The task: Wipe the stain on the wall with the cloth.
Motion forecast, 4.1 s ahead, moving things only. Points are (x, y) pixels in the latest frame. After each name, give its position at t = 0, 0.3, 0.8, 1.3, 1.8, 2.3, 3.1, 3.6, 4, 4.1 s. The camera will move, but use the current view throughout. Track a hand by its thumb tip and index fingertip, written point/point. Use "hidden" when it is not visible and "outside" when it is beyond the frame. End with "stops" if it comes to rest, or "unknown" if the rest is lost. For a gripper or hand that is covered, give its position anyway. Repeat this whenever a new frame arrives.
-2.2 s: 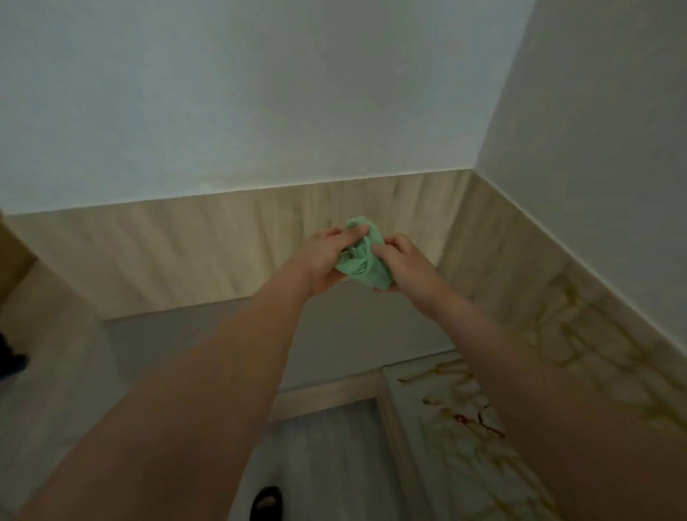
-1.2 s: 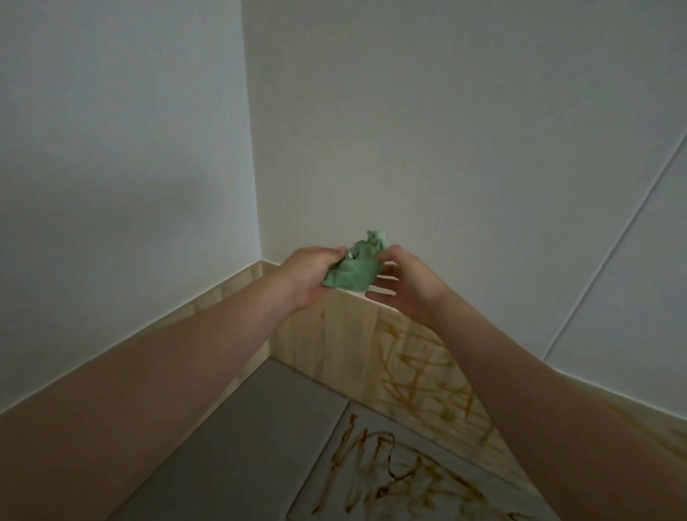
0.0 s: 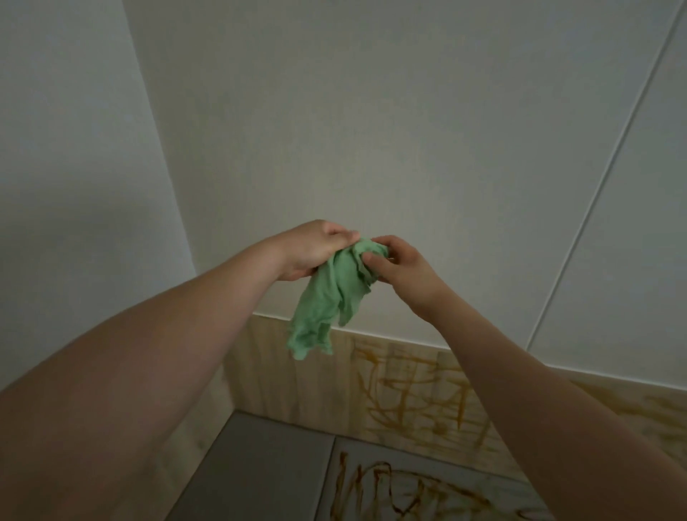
green cloth: (334, 290) (353, 289) (367, 308) (404, 309) (431, 329) (387, 362) (383, 373) (360, 353) (349, 358) (352, 376)
left hand: (358, 236)/(359, 252) (348, 286)/(349, 265) (387, 278)/(352, 300) (430, 263)/(428, 279) (429, 300)/(418, 304) (374, 334)/(374, 329) (353, 348)/(355, 347) (336, 333)/(338, 328) (326, 340)/(332, 335) (327, 343)/(332, 335)
right hand: (363, 255)/(363, 248) (413, 239)/(397, 251) (433, 286)/(419, 255) (461, 294)/(478, 292) (457, 307)/(458, 316) (411, 331)/(397, 331) (390, 365)/(394, 361) (363, 355)/(369, 358) (354, 358)/(360, 362) (357, 372)/(364, 375)

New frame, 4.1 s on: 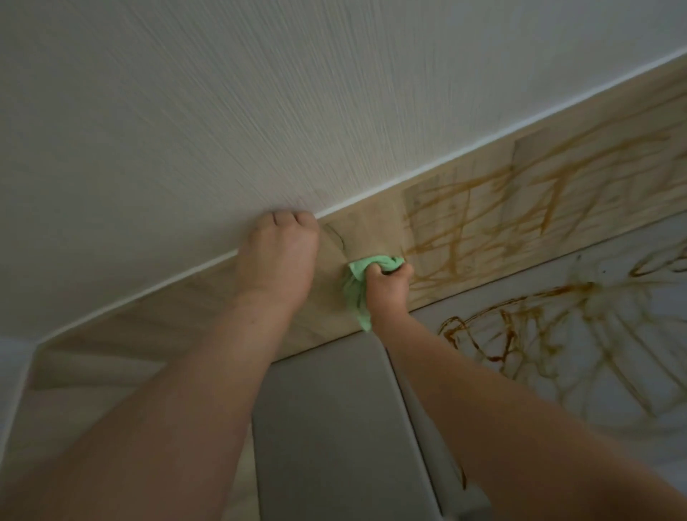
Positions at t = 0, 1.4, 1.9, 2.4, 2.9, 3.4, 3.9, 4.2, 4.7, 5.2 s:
green cloth: (365, 277) (387, 285) (403, 306) (437, 287) (468, 228) (479, 207) (444, 214) (526, 182) (497, 249) (480, 255)
left hand: (288, 264)/(286, 245) (360, 251)/(383, 197) (361, 250)/(380, 194) (363, 246)/(378, 192) (360, 241)/(374, 187) (363, 241)/(374, 187) (353, 243)/(388, 186) (410, 202)/(454, 148) (491, 180)/(555, 117) (495, 183)/(555, 119)
right hand: (370, 267)/(382, 262) (396, 279)/(407, 281) (420, 296)/(408, 296) (455, 274)/(448, 279) (431, 221)/(470, 213) (444, 198)/(488, 192) (402, 213)/(446, 196) (479, 174)/(531, 159) (520, 235)/(521, 249) (505, 246)/(499, 262)

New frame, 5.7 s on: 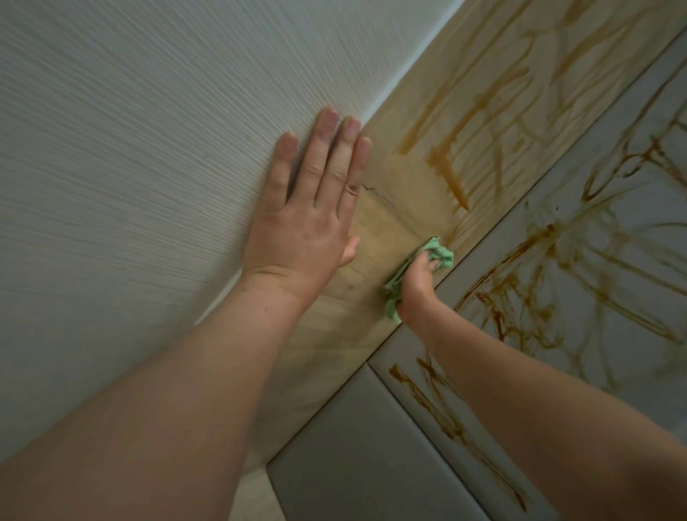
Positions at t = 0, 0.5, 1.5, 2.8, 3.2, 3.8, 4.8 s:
green cloth: (414, 264) (428, 279) (471, 125) (483, 153) (475, 204) (474, 235) (518, 187)
left hand: (364, 232)/(366, 133) (363, 231)/(362, 134) (354, 222)/(351, 131) (407, 159)/(458, 56) (437, 135)/(485, 33) (455, 123)/(495, 31) (454, 119)/(489, 31)
right hand: (430, 250)/(441, 261) (451, 254)/(438, 261) (431, 104)/(477, 87) (456, 136)/(488, 135) (473, 181)/(486, 193) (497, 217)/(472, 235) (523, 171)/(524, 187)

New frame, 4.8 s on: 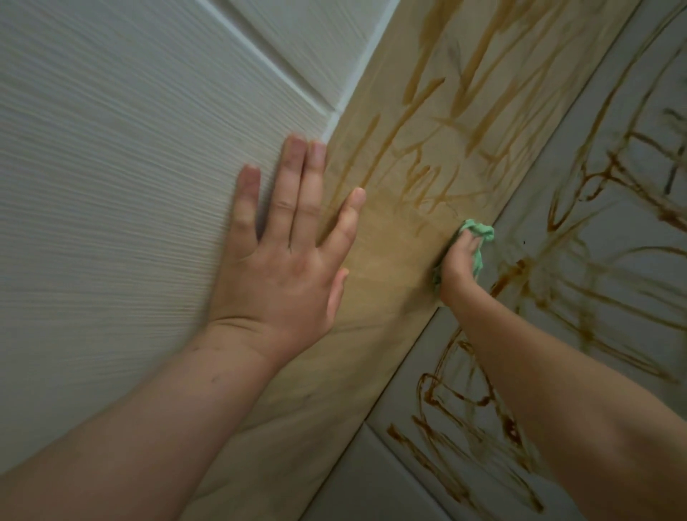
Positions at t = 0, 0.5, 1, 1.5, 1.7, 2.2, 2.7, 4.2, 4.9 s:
green cloth: (470, 241) (483, 143) (424, 121) (367, 209) (412, 148) (486, 157) (494, 156) (503, 57) (516, 71)
left hand: (347, 261)/(353, 183) (346, 262)/(353, 182) (341, 260)/(337, 174) (331, 283)/(281, 155) (322, 270)/(294, 149) (441, 109)/outside (441, 108)/outside (414, 127)/outside (413, 134)/outside
right hand: (469, 229)/(479, 236) (441, 155)/(477, 129) (367, 195)/(386, 125) (324, 282)/(320, 223) (353, 203)/(373, 129) (469, 149)/(490, 148) (463, 158)/(490, 141) (481, 50)/(509, 41) (522, 37)/(541, 54)

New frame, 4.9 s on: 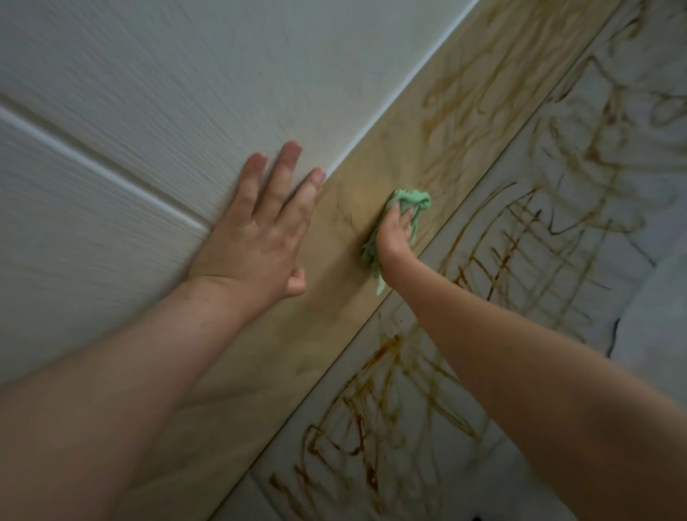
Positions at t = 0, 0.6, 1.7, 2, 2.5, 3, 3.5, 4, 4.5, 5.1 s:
green cloth: (397, 215) (407, 200) (409, 228) (417, 239) (447, 113) (493, 176) (556, 102) (540, 250) (488, 275) outside
left hand: (312, 267)/(316, 172) (367, 214)/(371, 141) (384, 168)/(401, 81) (385, 172)/(399, 84) (387, 180)/(396, 77) (470, 152)/(428, 99) (476, 56)/(463, 83) (467, 183)/(437, 227) unknown
right hand: (400, 200)/(415, 206) (390, 194)/(407, 184) (413, 214)/(416, 223) (432, 224)/(431, 237) (438, 100)/(449, 91) (509, 121)/(463, 160) (620, 6)/(550, 92) (556, 48)/(540, 185) unknown

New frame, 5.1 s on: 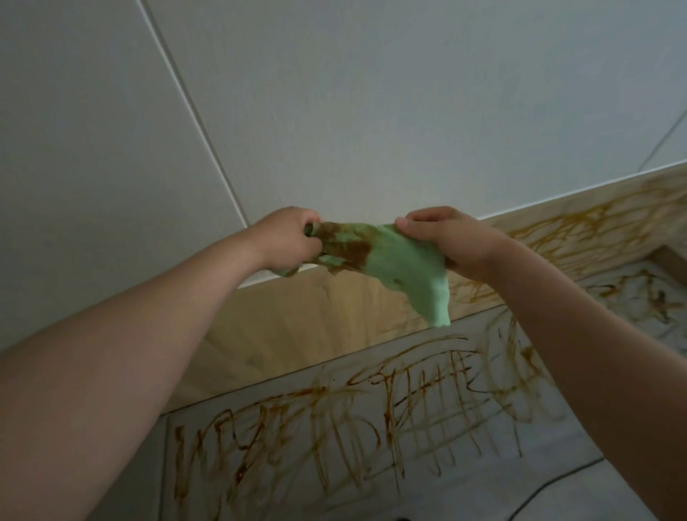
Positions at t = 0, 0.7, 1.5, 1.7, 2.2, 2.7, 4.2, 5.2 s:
green cloth: (381, 258) (398, 254) (401, 267) (395, 275) (459, 297) (435, 261) (504, 243) (426, 285)
left hand: (319, 242)/(321, 243) (383, 238)/(370, 227) (422, 212)/(416, 221) (411, 234)/(411, 213) (433, 221)/(448, 206) (432, 224)/(458, 204) (435, 221)/(463, 202) (444, 264)/(467, 256)
right hand: (394, 222)/(392, 243) (415, 223)/(409, 197) (434, 234)/(407, 242) (406, 235)/(380, 256) (465, 277)/(447, 285) (424, 250)/(438, 265) (495, 236)/(502, 248) (412, 273)/(435, 281)

